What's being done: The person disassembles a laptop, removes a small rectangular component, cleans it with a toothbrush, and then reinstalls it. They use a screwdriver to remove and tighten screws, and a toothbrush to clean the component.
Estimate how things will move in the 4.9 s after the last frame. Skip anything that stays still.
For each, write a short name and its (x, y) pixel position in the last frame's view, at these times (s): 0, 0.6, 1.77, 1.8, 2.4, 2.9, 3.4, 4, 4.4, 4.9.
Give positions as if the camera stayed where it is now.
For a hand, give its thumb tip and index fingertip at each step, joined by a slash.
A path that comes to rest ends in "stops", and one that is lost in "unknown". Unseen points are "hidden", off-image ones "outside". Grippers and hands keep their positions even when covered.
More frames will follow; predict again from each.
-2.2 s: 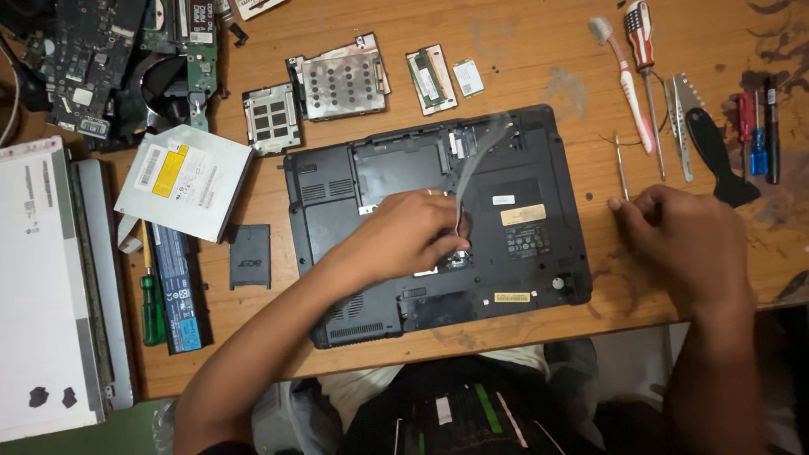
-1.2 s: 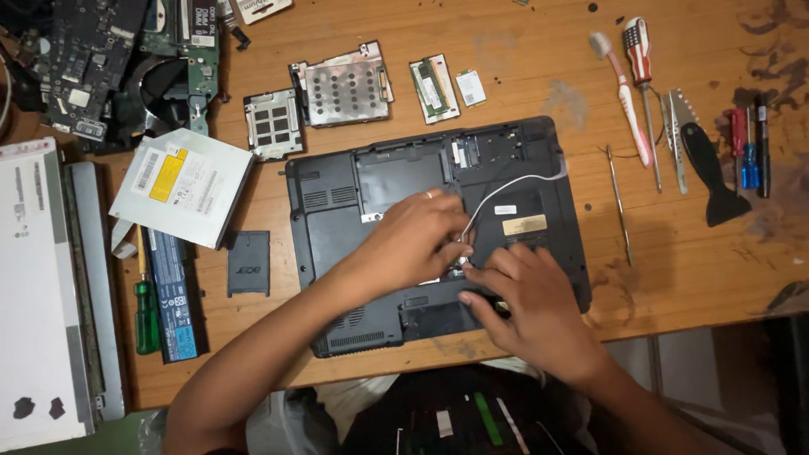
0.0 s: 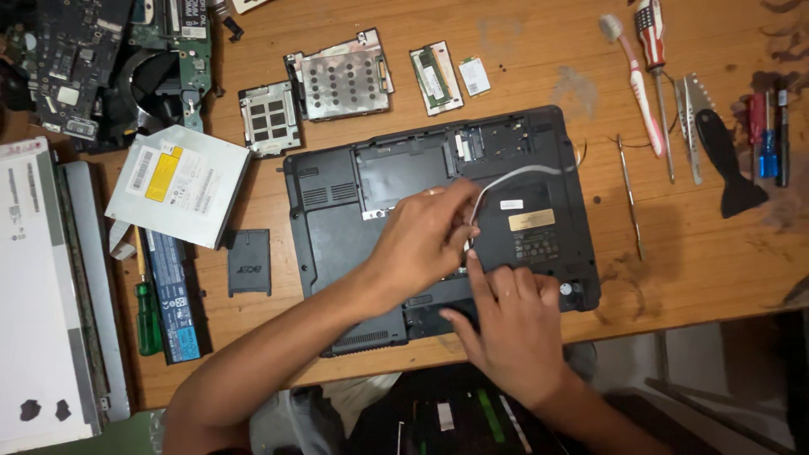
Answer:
thin gray-white antenna cable: (516, 172) (510, 162) (502, 156) (503, 157) (515, 169) (488, 152) (457, 151) (497, 170) (487, 151) (496, 150)
left hand: (469, 229)/(473, 208) (468, 220)/(466, 181) (467, 223)/(474, 191) (466, 223)/(475, 190) (468, 224)/(485, 182) (467, 218)/(471, 162) (449, 208)/(457, 150) (445, 206)/(489, 159) (463, 213)/(481, 142) (459, 204)/(487, 141)
right hand: (446, 314)/(472, 255) (485, 267)/(499, 264) (478, 242)/(497, 242) (476, 241)/(497, 241) (484, 256)/(493, 254) (473, 281)/(473, 251) (472, 280)/(474, 248) (471, 281)/(476, 255) (470, 280)/(475, 244) (460, 266)/(464, 232)

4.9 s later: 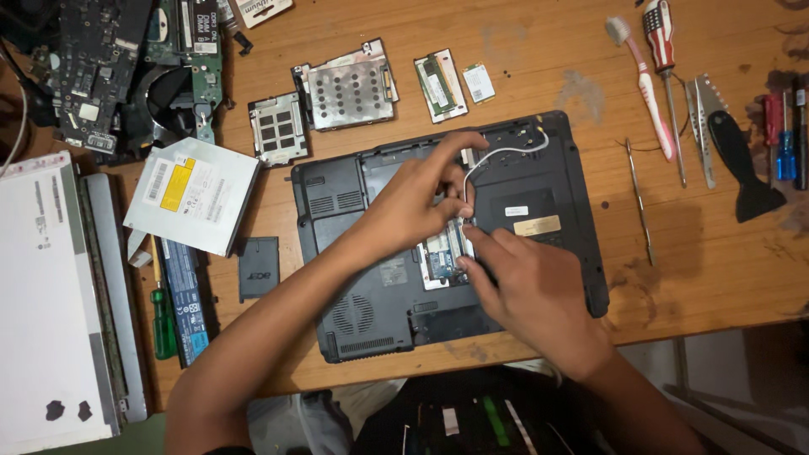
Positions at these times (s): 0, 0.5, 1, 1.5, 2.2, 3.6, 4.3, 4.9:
thin gray-white antenna cable: (496, 150) (508, 150) (527, 192) (497, 146) (506, 145) (492, 135) (482, 132) (490, 137)
left hand: (460, 204)/(486, 141) (470, 197)/(485, 135) (485, 202)/(499, 178) (459, 167)/(463, 139) (465, 168)/(477, 133) (465, 158)/(468, 125) (455, 161)/(459, 129) (458, 153)/(470, 106)
right hand: (461, 266)/(465, 231) (444, 263)/(460, 219) (439, 271)/(460, 226) (447, 276)/(450, 240) (454, 250)/(465, 204) (445, 252)/(467, 200) stops

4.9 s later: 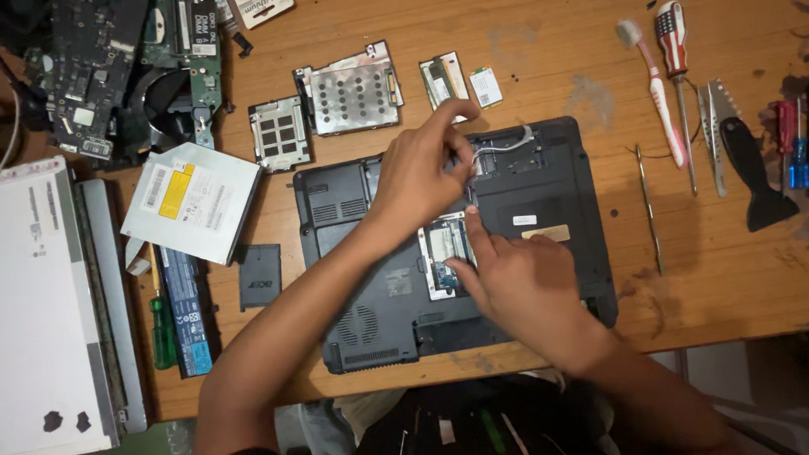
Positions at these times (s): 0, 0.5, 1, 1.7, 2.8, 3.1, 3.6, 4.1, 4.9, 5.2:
thin gray-white antenna cable: (493, 149) (495, 165) (514, 183) (509, 184) (460, 145) (451, 144) (450, 142) (453, 140) (461, 136) (470, 145)
small white-labeled wireless card: (485, 87) (485, 87) (485, 87) (485, 87) (485, 87) (485, 87) (488, 92) (519, 154) (507, 159) (507, 161)
left hand: (460, 165)/(473, 118) (477, 162)/(492, 156) (483, 174)/(488, 134) (454, 128)/(453, 115) (456, 173)/(452, 159) (456, 160)/(450, 150) (456, 160)/(450, 148) (457, 154)/(445, 142) (457, 158)/(452, 115) (461, 158)/(455, 112)
right hand: (450, 268)/(470, 212) (519, 186)/(534, 177) (514, 174)/(519, 134) (517, 204)/(515, 186) (574, 110)/(575, 103) (506, 108)/(517, 87) (487, 106)/(498, 64) (528, 167)/(517, 126) (516, 176)/(505, 140) (517, 176)/(504, 144)

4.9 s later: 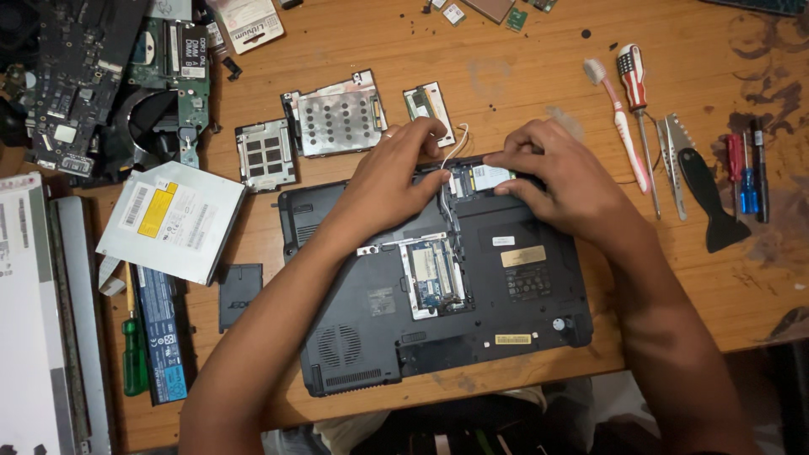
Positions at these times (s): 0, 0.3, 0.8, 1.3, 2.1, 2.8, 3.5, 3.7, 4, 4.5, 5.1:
thin gray-white antenna cable: (454, 149) (462, 156) (478, 152) (479, 149) (476, 146) (481, 149) (520, 152) stops
left hand: (444, 177)/(439, 137) (448, 177)/(442, 134) (460, 182)/(463, 168) (463, 176)/(476, 165) (453, 173)/(479, 166) (461, 183)/(490, 172) (460, 181)/(489, 169) (461, 179)/(486, 167) (486, 177)/(503, 163) (503, 225)/(509, 173) (503, 224)/(511, 172)
right hand: (499, 193)/(488, 161) (500, 193)/(487, 164) (493, 190)/(488, 156) (507, 185)/(500, 152) (508, 181)/(514, 151) (534, 147)/(534, 139) (641, 124)/(657, 125) (650, 121)/(665, 121) (633, 120)/(648, 127) (568, 143)/(585, 141) (582, 144)/(596, 140)

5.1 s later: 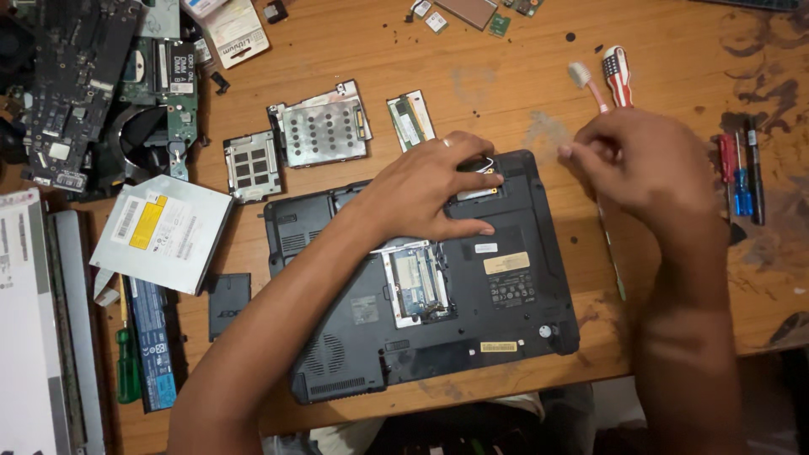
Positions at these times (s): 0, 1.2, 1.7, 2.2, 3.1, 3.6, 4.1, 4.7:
screwdriver with stars-and-stripes handle: (623, 104) (690, 61) (636, 87) (612, 92) (655, 106) (629, 119) (634, 118) (641, 117)
tiny black screw: hidden (478, 115) (478, 115) (482, 114) (479, 92) (459, 116) (455, 127) (456, 132)
left hand: (486, 235)/(495, 182) (474, 222)/(471, 188) (466, 200)/(455, 184) (458, 160)/(445, 156) (452, 136)/(454, 128) (449, 127)/(455, 118) (451, 130)/(455, 129) (455, 138)/(455, 133)
right hand: (566, 152)/(581, 148) (691, 64)/(693, 74) (596, 79)/(582, 81) (578, 87)/(569, 86) (617, 95)/(601, 100) (589, 113)/(576, 108) (591, 116)/(576, 111) (600, 121)/(582, 114)

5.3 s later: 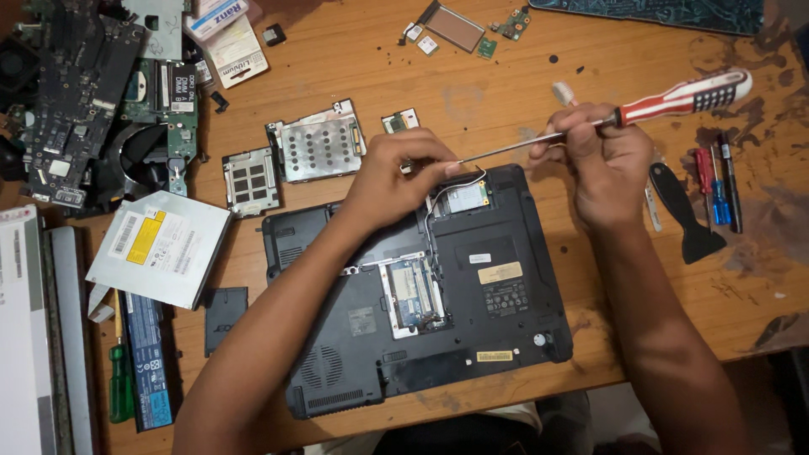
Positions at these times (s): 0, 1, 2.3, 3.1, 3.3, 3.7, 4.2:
screwdriver with stars-and-stripes handle: (614, 118) (688, 101) (681, 105) (703, 99) (703, 101) (578, 143) (570, 145)
tiny black screw: (458, 162) (504, 151) (504, 152) (518, 144) (519, 158) (493, 183) (486, 185)
left hand: (455, 167)/(454, 166) (484, 228)/(484, 194) (485, 233)/(495, 202) (481, 238)/(481, 211) (478, 242)/(470, 214) (478, 242)/(471, 213) (479, 242)/(466, 218)
right hand: (580, 127)/(560, 124) (612, 118)/(586, 132) (607, 122)/(582, 134) (628, 117)/(598, 129) (612, 126)/(589, 133) (526, 156)/(525, 168) (523, 159)/(521, 166)

